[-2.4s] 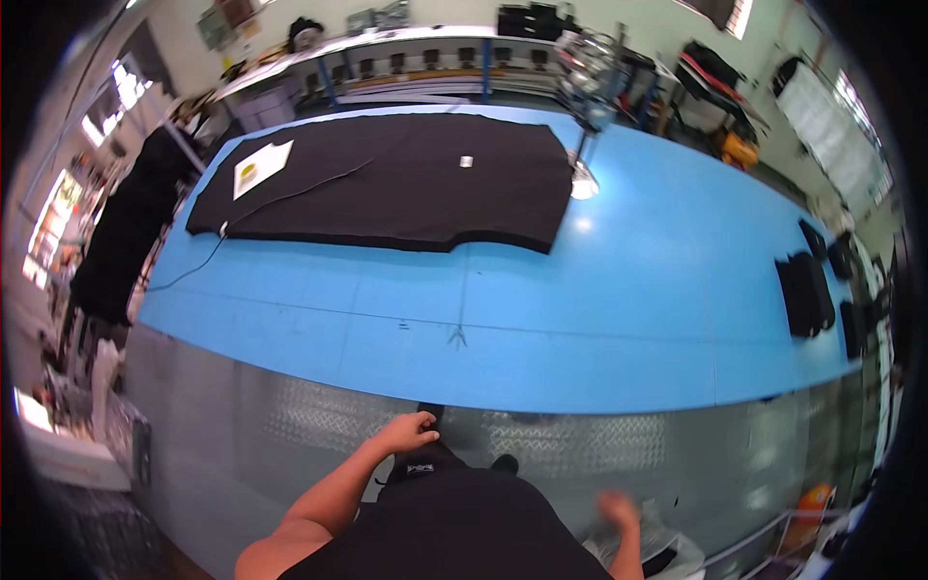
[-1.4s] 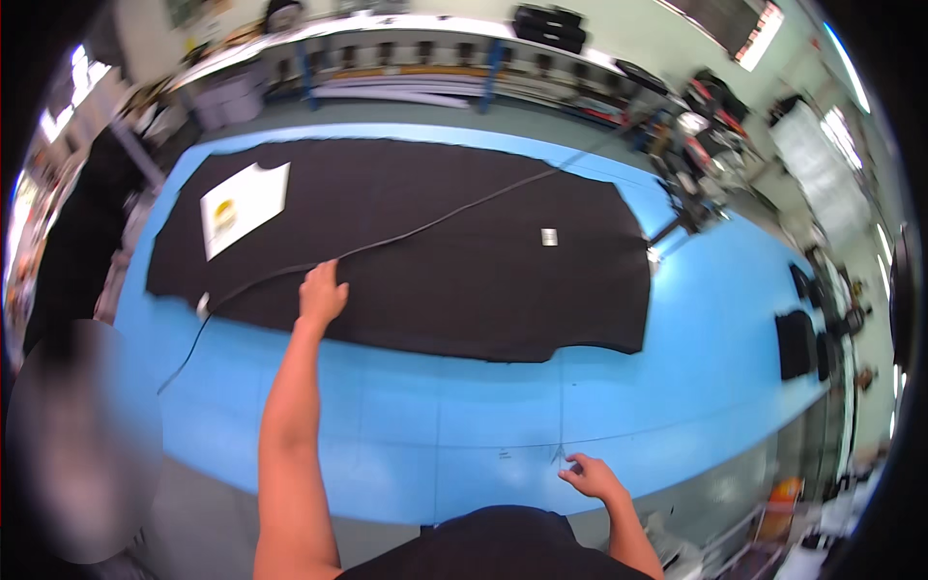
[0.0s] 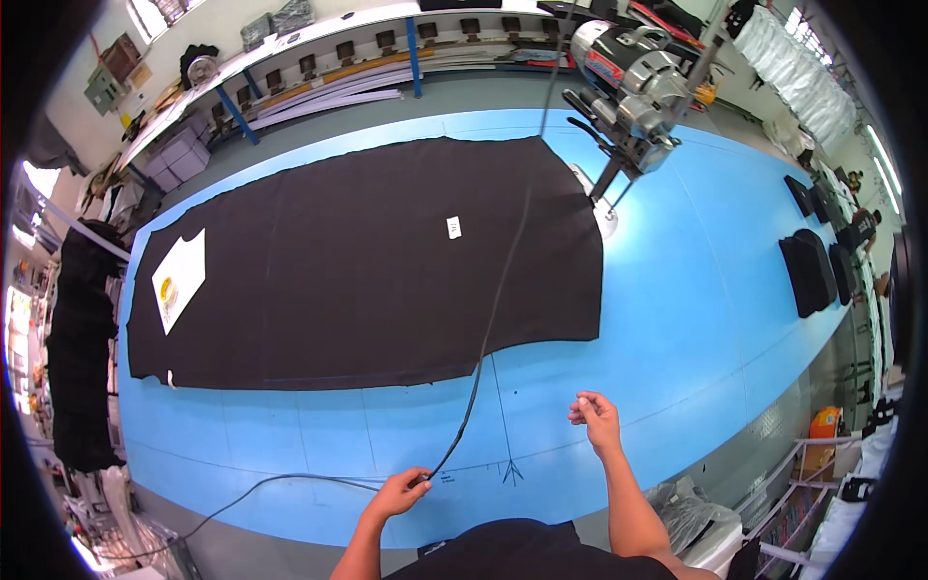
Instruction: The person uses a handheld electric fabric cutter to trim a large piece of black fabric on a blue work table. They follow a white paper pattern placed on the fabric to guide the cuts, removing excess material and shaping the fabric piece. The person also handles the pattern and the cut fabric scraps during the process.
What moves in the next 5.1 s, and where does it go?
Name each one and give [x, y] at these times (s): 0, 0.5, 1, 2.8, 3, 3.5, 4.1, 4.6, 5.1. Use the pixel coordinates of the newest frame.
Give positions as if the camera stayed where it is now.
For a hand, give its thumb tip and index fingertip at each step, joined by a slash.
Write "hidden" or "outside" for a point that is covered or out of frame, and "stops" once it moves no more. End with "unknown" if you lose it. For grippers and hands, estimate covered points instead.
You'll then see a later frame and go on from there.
electric fabric cutter: [631, 104] [631, 104] [627, 102] [766, 310] [766, 316] [753, 345] [732, 331] [716, 340] [592, 398]
black power cord: [428, 477] [434, 482] [433, 484] [421, 565] [431, 565] [457, 568] [468, 563] outside outside
left hand: [430, 486]/[429, 474] [439, 485]/[428, 490] [440, 499]/[420, 511] [426, 563]/[418, 560] [430, 560]/[425, 561] [448, 556]/[442, 557] [461, 551]/[455, 554] [445, 569]/[443, 576] [377, 573]/[375, 577]
right hand: [580, 396]/[576, 394] [542, 207]/[538, 203] [560, 97]/[566, 104] [705, 340]/[701, 345] [705, 360]/[703, 361] [699, 407]/[709, 396] [703, 376]/[713, 357] [684, 372]/[684, 353] [587, 417]/[580, 387]

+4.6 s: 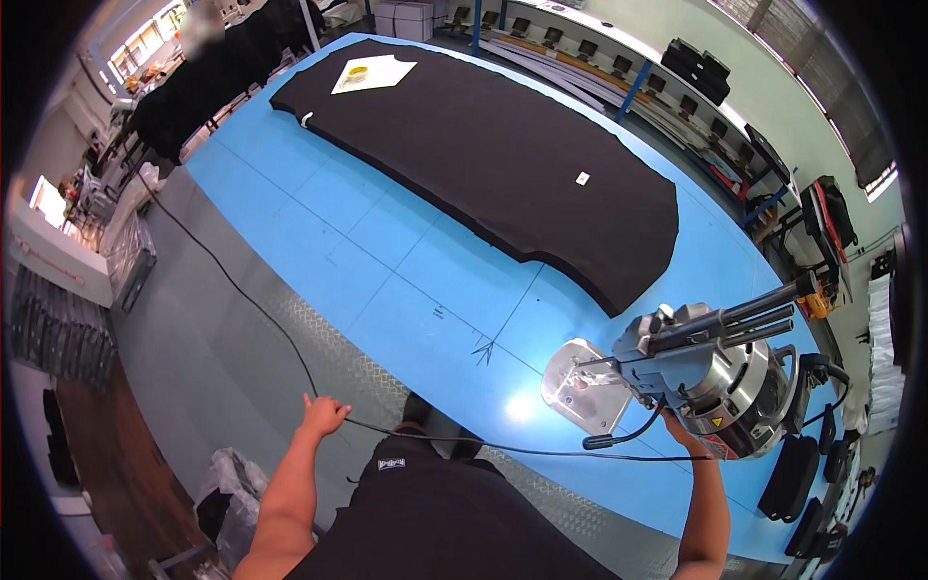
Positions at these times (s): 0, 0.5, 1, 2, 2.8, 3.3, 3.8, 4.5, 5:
electric fabric cutter: [703, 377] [592, 287] [376, 159] [277, 86] [311, 109] [311, 84] [317, 79] [326, 70] [339, 86]
black power cord: [345, 419] [292, 376] [256, 327] [273, 236] stops
left hand: [347, 408]/[338, 416] [296, 365]/[289, 371] [259, 319]/[253, 324] [316, 172]/[324, 187] [363, 158]/[369, 176] [374, 164]/[378, 173] [373, 162]/[376, 168] [380, 179]/[400, 171] [382, 186]/[402, 175]
right hand: [658, 410]/[671, 387] [576, 350]/[588, 324] [424, 249]/[441, 234] [331, 201]/[343, 204] [326, 223]/[352, 224] [317, 199]/[340, 198] [321, 191]/[348, 193] [333, 179]/[354, 186] [351, 194]/[373, 202]

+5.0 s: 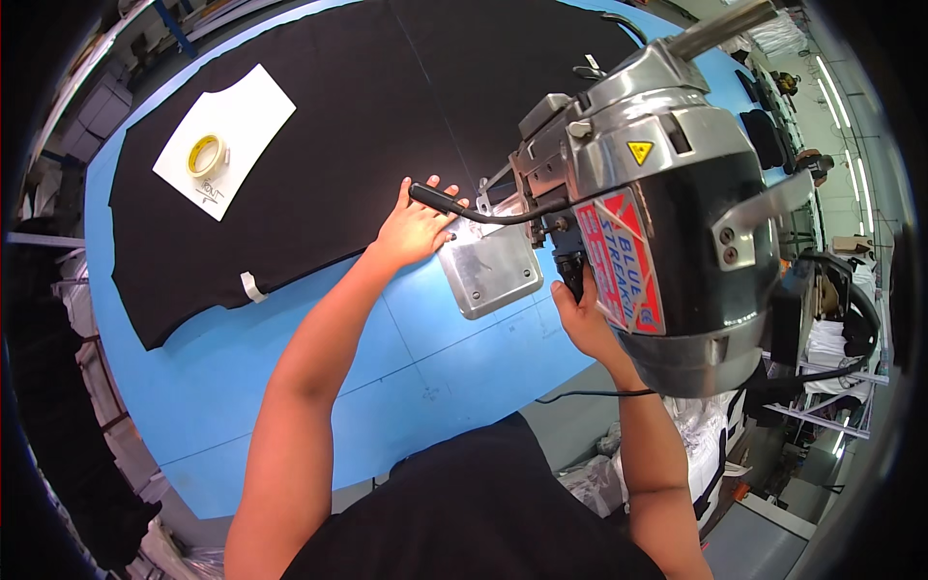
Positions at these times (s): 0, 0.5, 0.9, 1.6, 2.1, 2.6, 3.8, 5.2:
electric fabric cutter: [645, 210] [626, 203] [621, 217] [621, 217] [621, 217] [621, 217] [650, 224] [649, 216]
black power cord: [583, 393] [583, 393] [489, 440] outside [688, 531] [749, 449] [832, 379] [832, 379]
left hand: [450, 236]/[463, 202] [558, 404]/[555, 381] [486, 432]/[484, 418] outside [742, 438]/[728, 436] [764, 387]/[760, 370] [459, 242]/[468, 204] [450, 239]/[466, 204]
right hand: [558, 284]/[569, 263] [543, 264]/[551, 251] [605, 351]/[603, 345] [512, 530]/[510, 510] [555, 505]/[556, 484] [608, 463]/[610, 449] [559, 284]/[582, 268] [555, 278]/[575, 265]

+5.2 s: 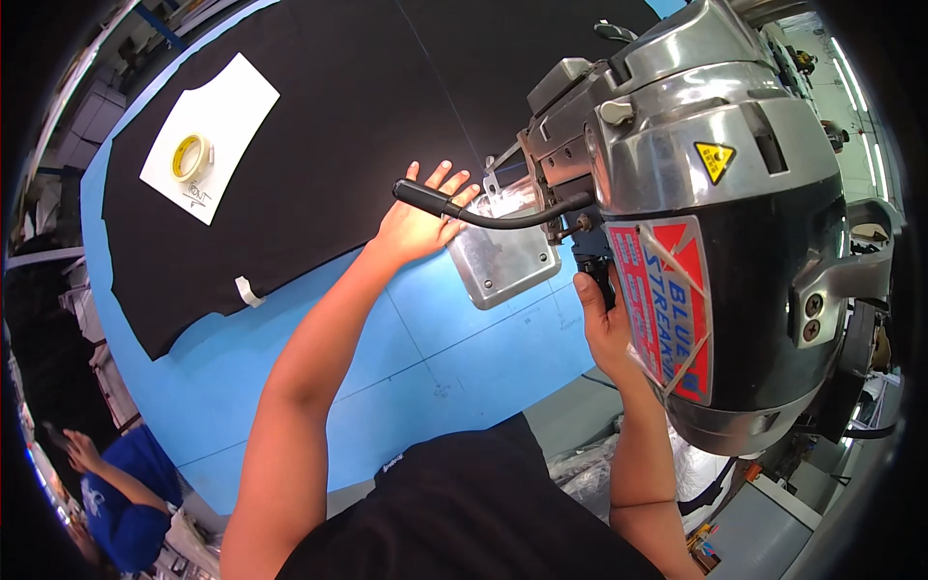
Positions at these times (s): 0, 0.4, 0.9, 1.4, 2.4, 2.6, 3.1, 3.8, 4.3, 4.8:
electric fabric cutter: [689, 217] [686, 210] [690, 204] [683, 191] [672, 153] [670, 146] [687, 149] [679, 103] [674, 78] [669, 39]
left hand: [459, 225]/[474, 186] [461, 223]/[474, 188] [457, 222]/[475, 189] [461, 230]/[473, 187] [453, 234]/[474, 185] [453, 236]/[472, 186] [454, 245]/[479, 182] unknown
right hand: [575, 276]/[597, 258] [577, 272]/[590, 260] [575, 266]/[592, 247] [573, 260]/[592, 237] [561, 235]/[593, 214] [560, 232]/[592, 211] [565, 233]/[598, 215] [558, 215]/[591, 203] [553, 207]/[588, 191] [540, 206]/[574, 182]

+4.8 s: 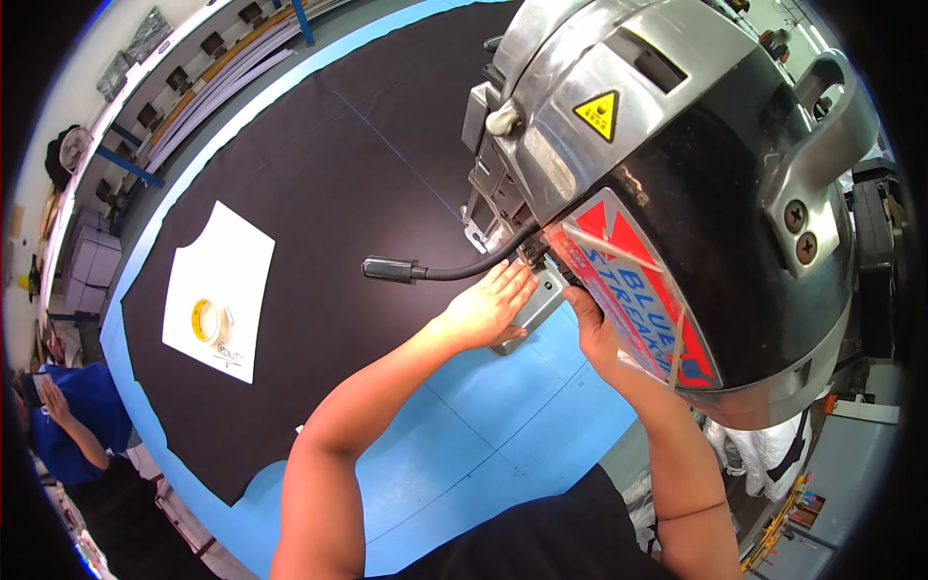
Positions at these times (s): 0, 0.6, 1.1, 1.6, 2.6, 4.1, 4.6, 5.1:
electric fabric cutter: [645, 188] [639, 168] [631, 157] [608, 135] [591, 115] [560, 83] [535, 66] [507, 51]
left hand: [520, 335]/[534, 283] [515, 334]/[532, 276] [514, 336]/[530, 277] [512, 337]/[529, 278] [503, 320]/[517, 261] [481, 292]/[489, 234] unknown
right hand: [562, 311]/[582, 275] [557, 282]/[587, 257] [548, 272]/[580, 243] [537, 259]/[568, 223] [512, 232]/[544, 196] [490, 200]/[521, 163] [472, 190]/[502, 152] [456, 173]/[485, 146]

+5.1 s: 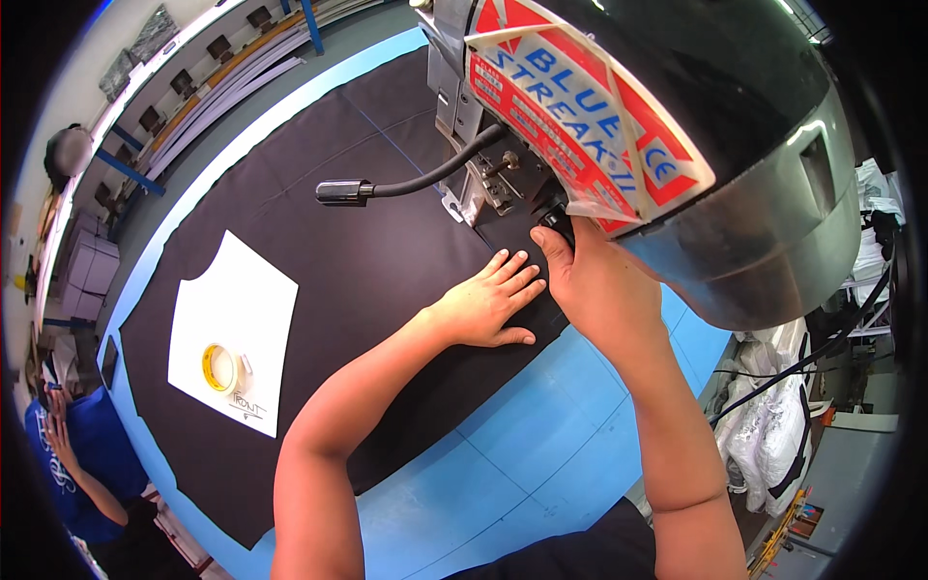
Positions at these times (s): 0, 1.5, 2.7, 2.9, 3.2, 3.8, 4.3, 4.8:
electric fabric cutter: [602, 109] [568, 72] [516, 45] [512, 43] [500, 36] [483, 20] [466, 15] [455, 12]
left hand: [531, 341]/[540, 280] [501, 283]/[505, 227] [487, 253]/[483, 197] [489, 253]/[485, 196] [489, 253]/[486, 196] [491, 254]/[486, 199] [490, 255]/[485, 200] [478, 219]/[472, 166]
right hand: [538, 242]/[568, 212] [499, 183]/[534, 180] [476, 143]/[509, 161] [472, 141]/[505, 156] [471, 137]/[503, 145] [459, 122]/[492, 128] [447, 113]/[477, 119] [432, 104]/[467, 109]

